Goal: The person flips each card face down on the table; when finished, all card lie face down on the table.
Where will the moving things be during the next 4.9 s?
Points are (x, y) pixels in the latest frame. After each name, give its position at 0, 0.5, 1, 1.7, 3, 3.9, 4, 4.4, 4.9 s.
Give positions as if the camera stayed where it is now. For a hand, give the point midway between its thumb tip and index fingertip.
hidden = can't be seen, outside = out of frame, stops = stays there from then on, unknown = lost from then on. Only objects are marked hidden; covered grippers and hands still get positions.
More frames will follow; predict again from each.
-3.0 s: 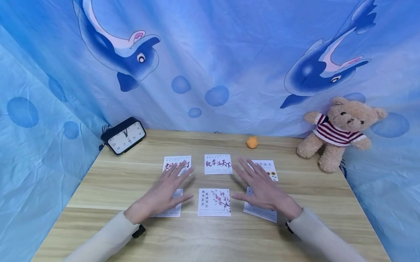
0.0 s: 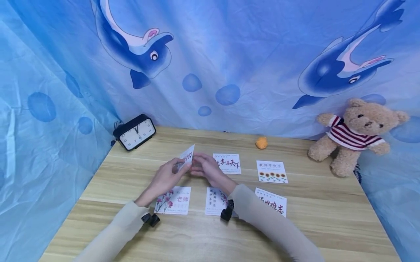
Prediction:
left hand: (182, 163) (179, 158) (170, 154) (167, 165) (169, 165) (190, 158) (193, 158) (205, 163) (212, 163)
right hand: (188, 157) (182, 159) (187, 159) (195, 161) (197, 161) (224, 153) (226, 153) (235, 157) (241, 163)

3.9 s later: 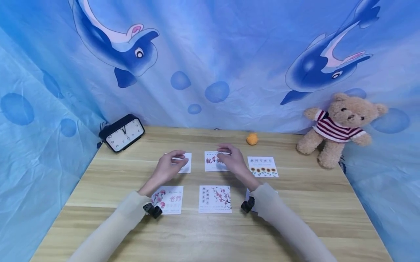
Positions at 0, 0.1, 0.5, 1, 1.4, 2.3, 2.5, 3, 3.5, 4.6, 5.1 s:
white card with red 桃李满天下 calligraphy: (218, 162) (218, 162) (218, 162) (218, 162) (219, 161) (219, 161) (219, 161) (219, 159) (218, 156) stops
left hand: (181, 157) (184, 157) (196, 161) (203, 162) (204, 163) (207, 161) (207, 162) (213, 164) (216, 163) (204, 154) (200, 157)
right hand: (215, 151) (217, 150) (227, 154) (232, 160) (232, 161) (232, 160) (233, 160) (231, 155) (224, 153) (218, 157) (226, 158)

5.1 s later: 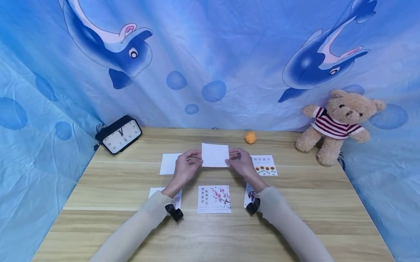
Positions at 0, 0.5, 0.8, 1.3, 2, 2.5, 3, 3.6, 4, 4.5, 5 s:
left hand: (198, 158) (199, 161) (199, 163) (198, 166) (199, 165) (207, 163) (223, 164) (239, 170) (245, 169) (250, 169) (252, 169)
right hand: (224, 157) (226, 161) (225, 162) (224, 163) (224, 164) (232, 162) (243, 163) (260, 165) (267, 166) (271, 165) (270, 165)

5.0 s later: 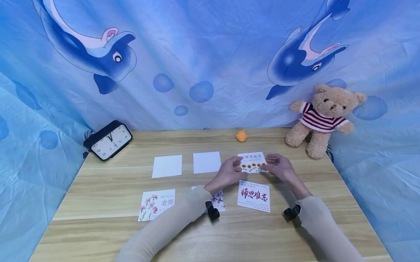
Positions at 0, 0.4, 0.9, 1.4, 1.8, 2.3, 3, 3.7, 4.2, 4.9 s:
white card with sunflowers: (253, 162) (253, 163) (253, 162) (251, 158) (248, 157) (246, 155) (249, 160) stops
left hand: (243, 167) (243, 168) (243, 167) (245, 164) (245, 159) (244, 157) (236, 159) (235, 163) stops
right hand: (261, 162) (264, 161) (265, 157) (263, 152) (254, 154) (247, 157) (255, 159) stops

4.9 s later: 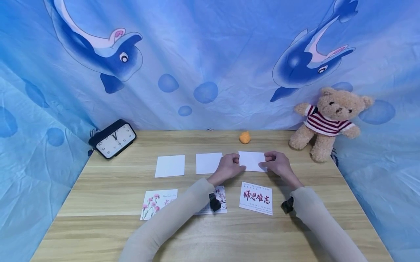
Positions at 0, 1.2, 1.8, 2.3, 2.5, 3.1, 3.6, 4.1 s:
left hand: (240, 167) (220, 167) (184, 173) (162, 181) (154, 187) (144, 195) (147, 198) (155, 200)
right hand: (261, 160) (230, 166) (197, 186) (176, 201) (171, 203) (170, 202) (171, 202) (172, 196)

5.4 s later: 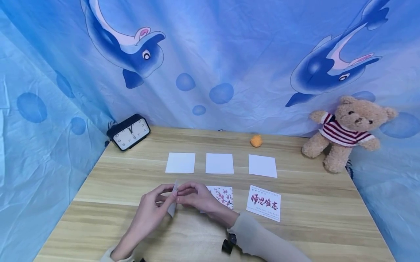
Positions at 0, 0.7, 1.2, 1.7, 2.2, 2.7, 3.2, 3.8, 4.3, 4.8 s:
left hand: (172, 191) (158, 191) (157, 193) (158, 193) (159, 195) (160, 193) (171, 190) (193, 191) (201, 195) (204, 198)
right hand: (172, 197) (181, 193) (186, 189) (188, 188) (188, 190) (190, 188) (200, 182) (223, 183) (231, 188) (231, 193)

